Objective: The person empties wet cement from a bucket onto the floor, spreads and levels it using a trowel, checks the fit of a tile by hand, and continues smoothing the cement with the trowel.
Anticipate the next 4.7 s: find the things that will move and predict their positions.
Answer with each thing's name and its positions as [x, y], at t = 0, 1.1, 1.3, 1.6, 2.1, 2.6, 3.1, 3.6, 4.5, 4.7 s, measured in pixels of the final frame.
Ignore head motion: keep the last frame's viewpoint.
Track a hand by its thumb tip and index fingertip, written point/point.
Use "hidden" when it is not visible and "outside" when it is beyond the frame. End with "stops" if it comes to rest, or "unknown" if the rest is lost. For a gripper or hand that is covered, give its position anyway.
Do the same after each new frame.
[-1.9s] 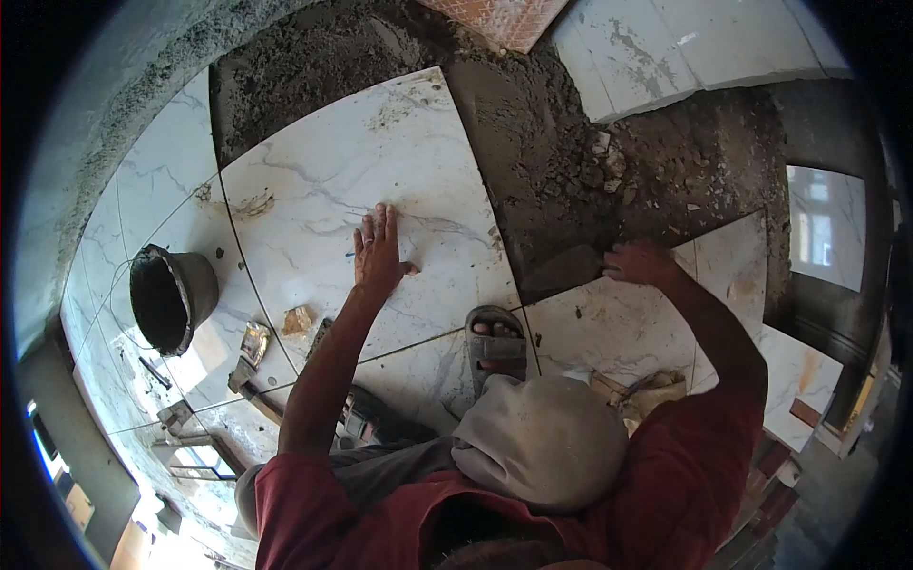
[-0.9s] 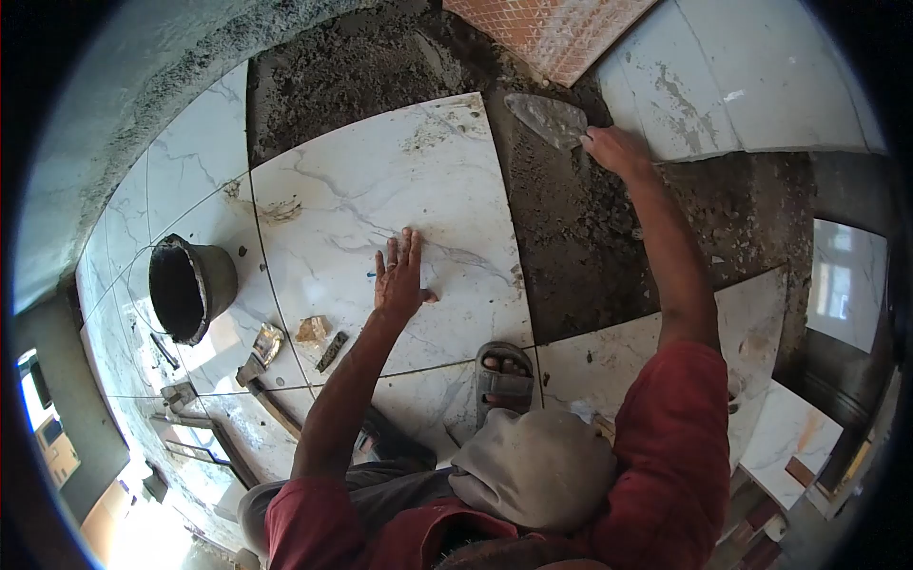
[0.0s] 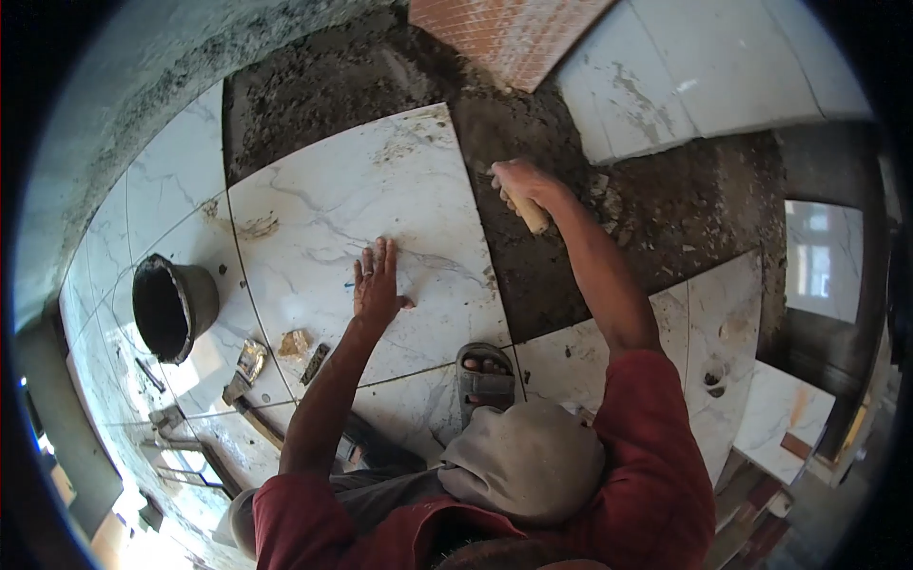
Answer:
wooden-handled trowel: [496, 174] [482, 156] [505, 149] [506, 159] [530, 236] [534, 145] [592, 227] [595, 233] [665, 220] [639, 228]
right hand: [497, 167]/[500, 186] [487, 153]/[484, 173] [515, 161]/[525, 176] [518, 169]/[529, 172] [544, 239]/[555, 248] [549, 158]/[553, 162] [587, 236]/[590, 245] [586, 250]/[585, 261] [636, 254]/[653, 244] [631, 257]/[640, 247]

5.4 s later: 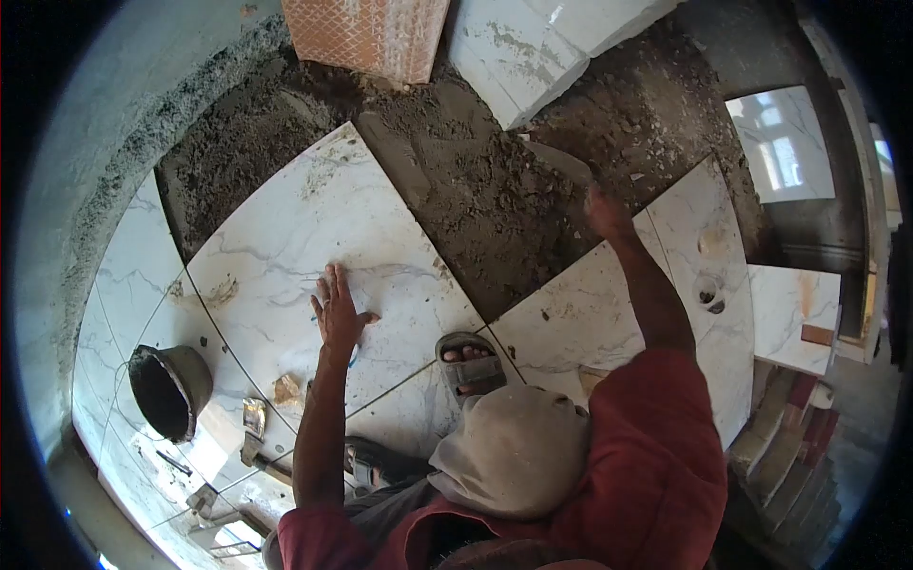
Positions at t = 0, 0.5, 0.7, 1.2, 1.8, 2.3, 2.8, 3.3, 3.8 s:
wooden-handled trowel: [576, 170] [579, 164] [572, 165] [563, 174] [540, 252] [553, 233] [456, 232] [317, 195] [358, 139]
left hand: [373, 320]/[337, 266] [373, 320]/[336, 266] [373, 320]/[336, 266] [372, 319]/[336, 265] [372, 318]/[337, 266] [370, 321]/[337, 267] [295, 369]/[292, 340] [323, 486]/[304, 465] [333, 441]/[315, 429]
right hand: [588, 203]/[596, 191] [580, 197]/[590, 184] [581, 200]/[588, 186] [571, 204]/[585, 189] [556, 281]/[564, 270] [573, 260]/[573, 253] [475, 270]/[484, 250] [330, 218]/[338, 219] [348, 158]/[352, 167]

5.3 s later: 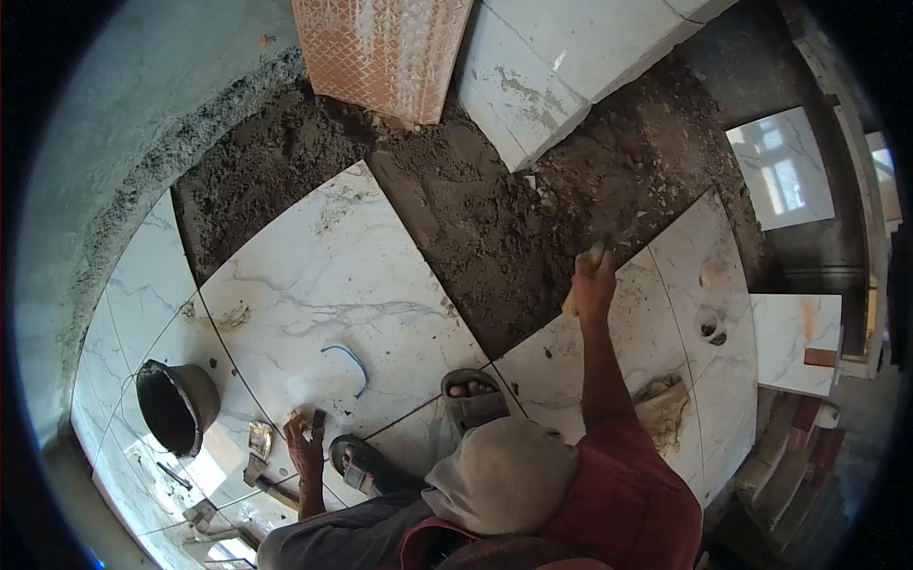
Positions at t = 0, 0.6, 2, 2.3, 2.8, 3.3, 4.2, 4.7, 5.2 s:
wooden-handled trowel: [605, 235] [522, 226] [257, 140] [250, 141] [228, 174] [247, 145] [289, 148] [274, 152] [248, 174]
left hand: [319, 431]/[301, 417] [289, 435]/[270, 427] [207, 314]/[192, 312] stops
right hand: [571, 257]/[579, 257] [539, 235]/[525, 241] [276, 171]/[283, 154] [265, 182]/[276, 164] [255, 188]/[255, 164] [266, 183]/[270, 165] [311, 181]/[321, 150] [290, 183]/[303, 162] [298, 10]/outside

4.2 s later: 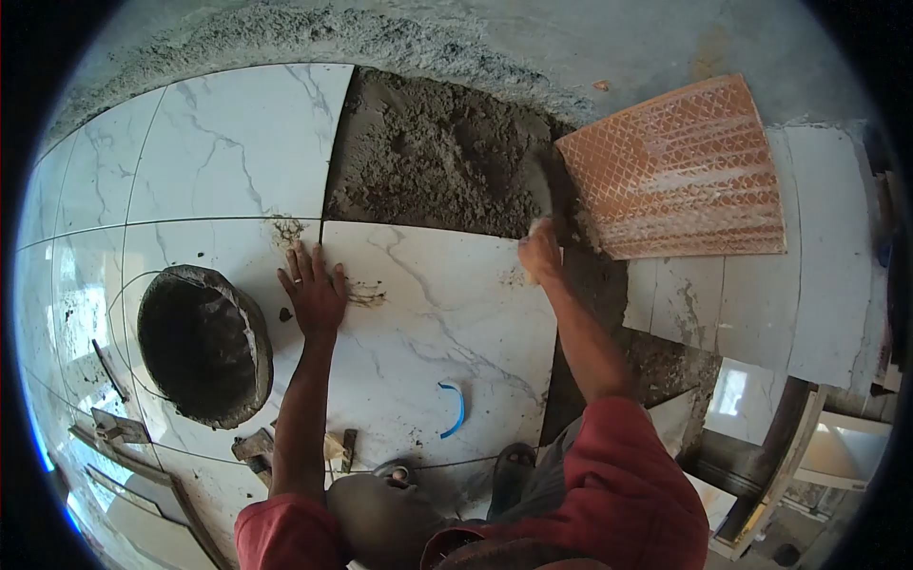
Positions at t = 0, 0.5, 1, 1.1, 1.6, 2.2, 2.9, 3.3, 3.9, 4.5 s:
wooden-handled trowel: [544, 197] [540, 193] [518, 195] [518, 195] [518, 195] [518, 195] [518, 195] [521, 182] [433, 175] [595, 164]
right hand: [530, 236]/[554, 219] [524, 227]/[540, 216] [690, 157]/[720, 150] [746, 163]/[774, 158] [764, 183]/[779, 183] [765, 186]/[779, 179] [677, 180]/[692, 160] [514, 228]/[531, 218] [445, 195]/[446, 199] [569, 187]/[588, 183]

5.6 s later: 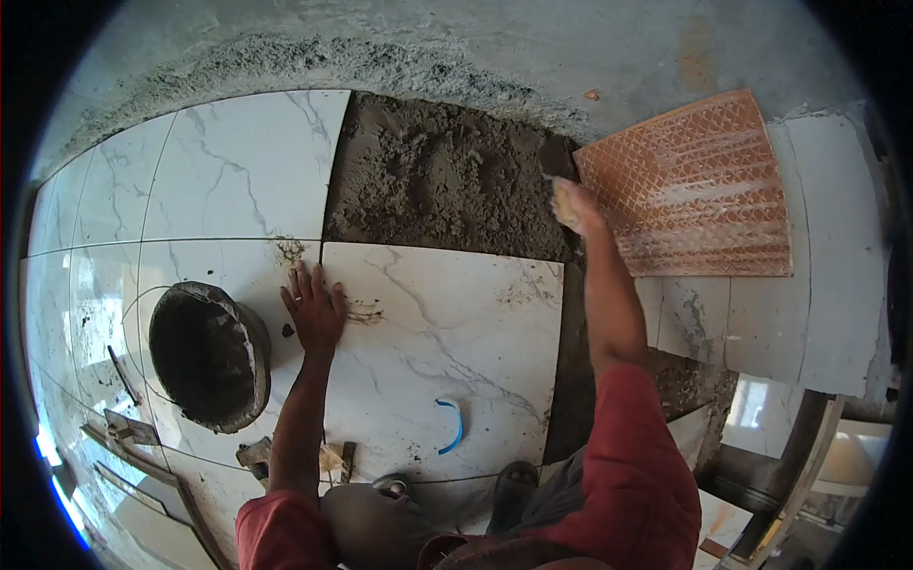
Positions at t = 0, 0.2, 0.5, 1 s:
wooden-handled trowel: [556, 171] [536, 170] [530, 152] [431, 141]
right hand: [565, 180]/[557, 189] [552, 178]/[547, 187] [539, 155]/[533, 165] [434, 146]/[432, 159]

